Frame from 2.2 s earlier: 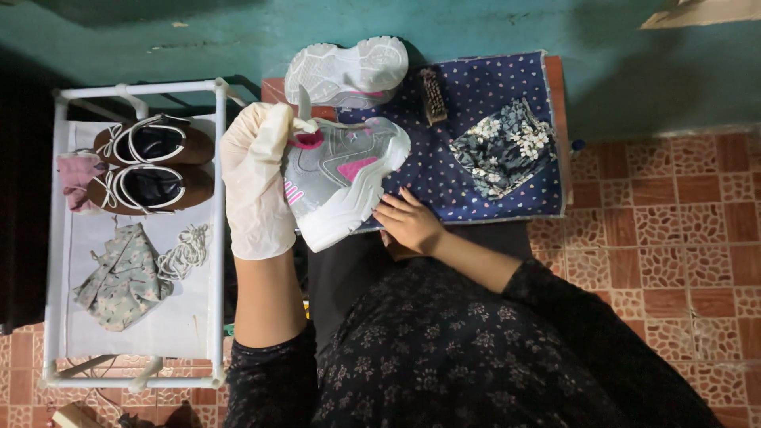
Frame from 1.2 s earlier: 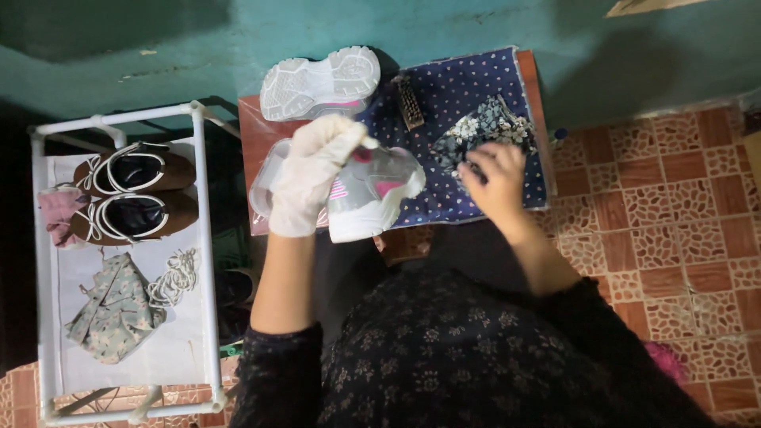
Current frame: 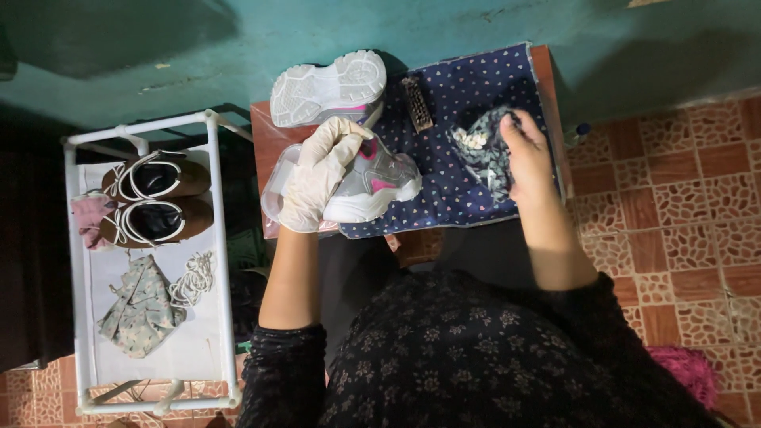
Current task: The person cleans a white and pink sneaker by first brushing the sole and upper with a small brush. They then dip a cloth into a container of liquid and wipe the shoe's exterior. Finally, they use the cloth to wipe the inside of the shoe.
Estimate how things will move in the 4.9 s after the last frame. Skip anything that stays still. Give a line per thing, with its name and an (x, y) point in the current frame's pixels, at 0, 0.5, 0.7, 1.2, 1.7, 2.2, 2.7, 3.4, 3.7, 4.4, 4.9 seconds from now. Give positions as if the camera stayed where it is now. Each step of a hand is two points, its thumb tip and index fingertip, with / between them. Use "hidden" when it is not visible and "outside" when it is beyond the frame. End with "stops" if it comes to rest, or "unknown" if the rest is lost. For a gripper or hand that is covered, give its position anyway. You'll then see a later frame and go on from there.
grey, white and pink sneaker: (371, 184) (362, 196) (355, 198) (362, 184) (374, 181) (366, 187) (360, 188) (370, 184) (366, 182) (369, 195) (366, 199)
dark floral cloth: (487, 150) (387, 137) (378, 136) (400, 158) (450, 159) (397, 143) (392, 129) (421, 138) (420, 140) (397, 150) (397, 149)
left hand: (363, 135)/(373, 132) (363, 128)/(372, 125) (354, 130)/(364, 125) (348, 127)/(353, 117) (353, 135)/(360, 126) (358, 135)/(361, 126) (353, 125)/(357, 117) (359, 136)/(364, 129) (355, 137)/(360, 128) (375, 142)/(380, 133) (372, 143)/(379, 133)
right hand: (503, 116)/(498, 110) (375, 203)/(355, 160) (371, 197)/(351, 168) (401, 180)/(392, 167) (463, 141)/(457, 147) (389, 169)/(387, 155) (400, 171)/(389, 151) (416, 174)/(414, 166) (416, 184)/(407, 184) (405, 153)/(402, 148) (397, 160)/(394, 156)

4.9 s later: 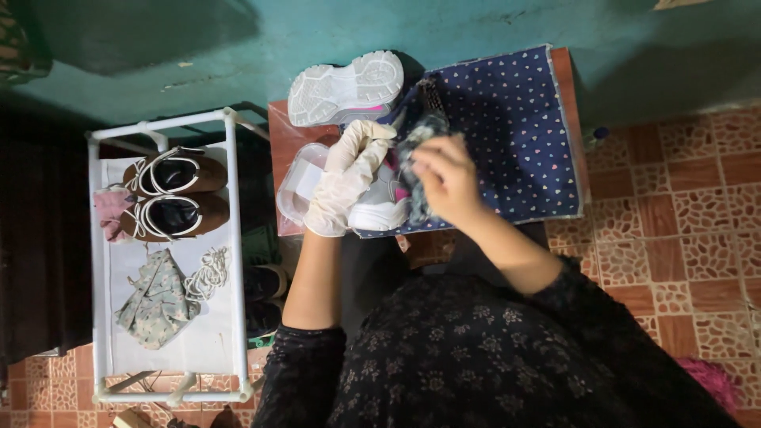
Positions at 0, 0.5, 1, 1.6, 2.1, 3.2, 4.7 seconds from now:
grey, white and pink sneaker: (383, 199) (381, 188) (384, 180) (385, 182) (403, 212) (435, 190) (448, 167)
dark floral cloth: (420, 149) (443, 157) (445, 165) (445, 161) (446, 164) (465, 130) (484, 82)
left hand: (391, 143)/(397, 133) (378, 135)/(384, 125) (369, 129)/(373, 119) (375, 137)/(381, 128) (416, 149)/(423, 143) (429, 142)/(428, 128) (430, 171)/(411, 141)
right hand: (413, 160)/(411, 156) (423, 176)/(418, 176) (441, 184)/(427, 185) (444, 187)/(436, 189) (438, 203)/(423, 205) (440, 181)/(443, 158) (467, 120)/(468, 98)

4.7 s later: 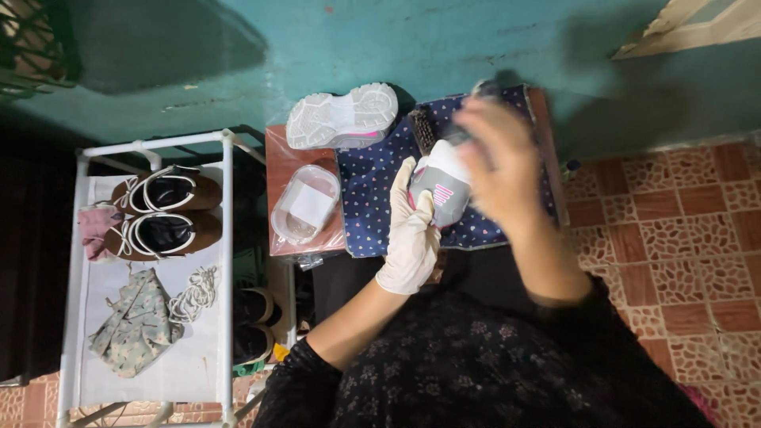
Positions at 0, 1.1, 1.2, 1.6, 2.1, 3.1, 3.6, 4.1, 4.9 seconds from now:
grey, white and pink sneaker: (442, 187) (420, 212) (419, 219) (414, 199) (421, 221) (420, 216) (404, 217) (411, 215) (394, 217)
dark floral cloth: (478, 109) (428, 157) (429, 166) (446, 147) (416, 160) (442, 157) (422, 168) (459, 154) (438, 153)
left hand: (426, 190)/(408, 163) (426, 242)/(407, 144) (419, 238)/(410, 148) (404, 240)/(385, 147) (409, 230)/(403, 171) (411, 232)/(399, 180) (403, 235)/(376, 187) (403, 241)/(374, 191) (388, 244)/(342, 194)
right hand: (464, 142)/(464, 123) (415, 152)/(414, 146) (420, 155)/(414, 151) (462, 134)/(450, 131) (412, 148)/(411, 166) (470, 121)/(453, 133) (411, 173)/(407, 182) (497, 115)/(464, 127) (460, 121)/(442, 138)

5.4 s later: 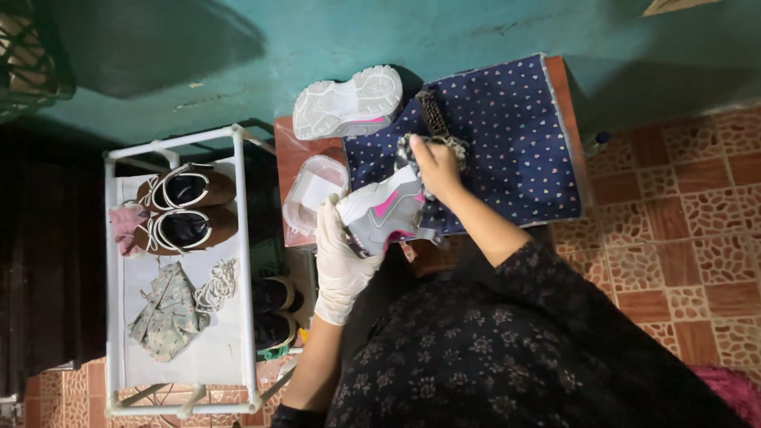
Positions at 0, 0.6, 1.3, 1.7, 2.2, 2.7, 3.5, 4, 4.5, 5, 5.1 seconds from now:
grey, white and pink sneaker: (385, 212) (386, 210) (411, 197) (419, 196) (429, 199) (442, 204) (417, 209) (436, 189) (418, 192) (406, 218) (408, 216)
dark floral cloth: (426, 151) (437, 153) (504, 139) (478, 126) (512, 118) (475, 135) (473, 117) (485, 123) (500, 147) (448, 159) (429, 163)
left hand: (384, 245)/(329, 199) (386, 246)/(332, 202) (376, 212)/(361, 204) (396, 227)/(375, 214) (382, 230)/(393, 221) (381, 212)/(408, 208) (425, 235)/(389, 207) (401, 223)/(390, 210) (409, 238)/(356, 198) (406, 239)/(362, 194) (406, 242)/(364, 197)
right hand: (415, 138)/(417, 165) (427, 145)/(423, 161) (542, 97)/(514, 100) (484, 115)/(474, 146) (566, 101)/(531, 90) (527, 100)/(492, 131) (453, 173)/(451, 165) (525, 90)/(515, 89) (517, 99)/(512, 114) (399, 191)/(409, 173) (407, 172)/(421, 164)

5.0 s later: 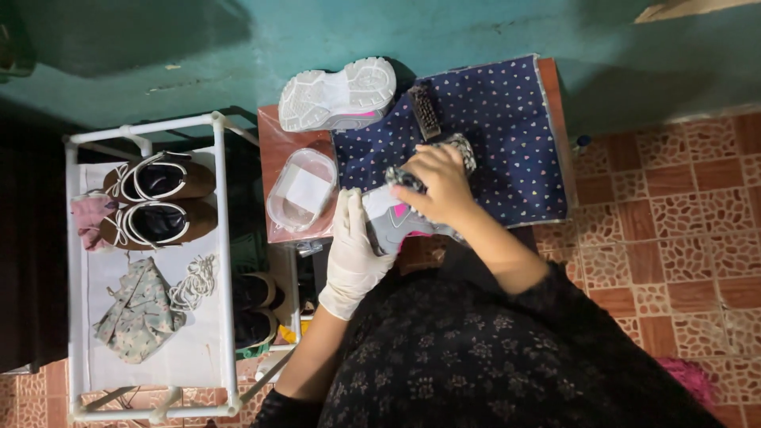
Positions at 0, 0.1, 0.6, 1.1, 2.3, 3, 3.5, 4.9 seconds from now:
grey, white and pink sneaker: (398, 216) (401, 214) (405, 219) (411, 211) (419, 208) (428, 205) (435, 206) (411, 205)
dark floral cloth: (442, 157) (423, 161) (427, 164) (453, 140) (484, 186) (513, 180) (506, 200) (455, 151)
left hand: (397, 237)/(355, 191) (397, 240)/(356, 194) (399, 240)/(374, 195) (401, 232)/(365, 194) (402, 241)/(381, 188) (406, 258)/(409, 188) (406, 258)/(415, 188) (401, 244)/(356, 190)
right hand: (391, 188)/(402, 170) (400, 169)/(414, 161) (400, 183)/(407, 173) (443, 136)/(455, 146) (447, 196)/(443, 192) (449, 208)/(448, 207) (455, 199)/(453, 194) (460, 139)/(457, 144)

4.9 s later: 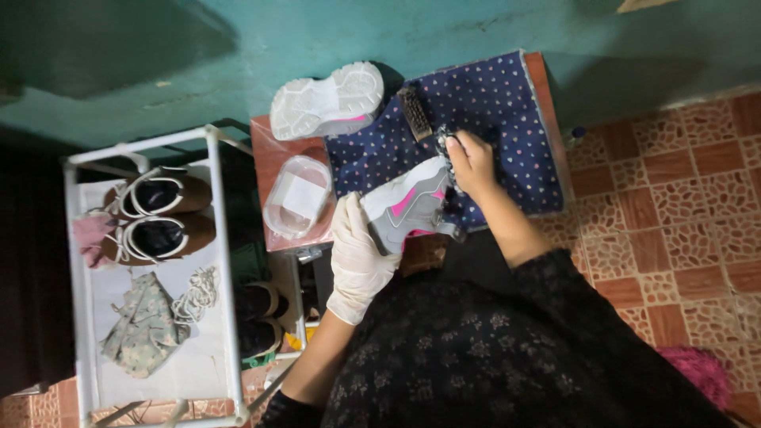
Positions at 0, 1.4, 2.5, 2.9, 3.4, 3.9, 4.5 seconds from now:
grey, white and pink sneaker: (405, 204) (417, 186) (389, 185) (383, 186) (402, 190) (406, 189) (400, 191)
dark floral cloth: (448, 149) (487, 131) (407, 167) (409, 175) (461, 123) (450, 129) (445, 131)
left hand: (399, 243)/(351, 192) (399, 199)/(382, 206) (387, 226)/(341, 169) (391, 230)/(345, 175) (396, 229)/(352, 178) (395, 232)/(351, 179) (389, 228)/(346, 181)
right hand: (452, 136)/(450, 142) (499, 92)/(490, 103) (349, 220)/(344, 196) (373, 228)/(380, 224) (439, 121)/(441, 124) (458, 106)/(458, 121) (451, 115)/(445, 128)

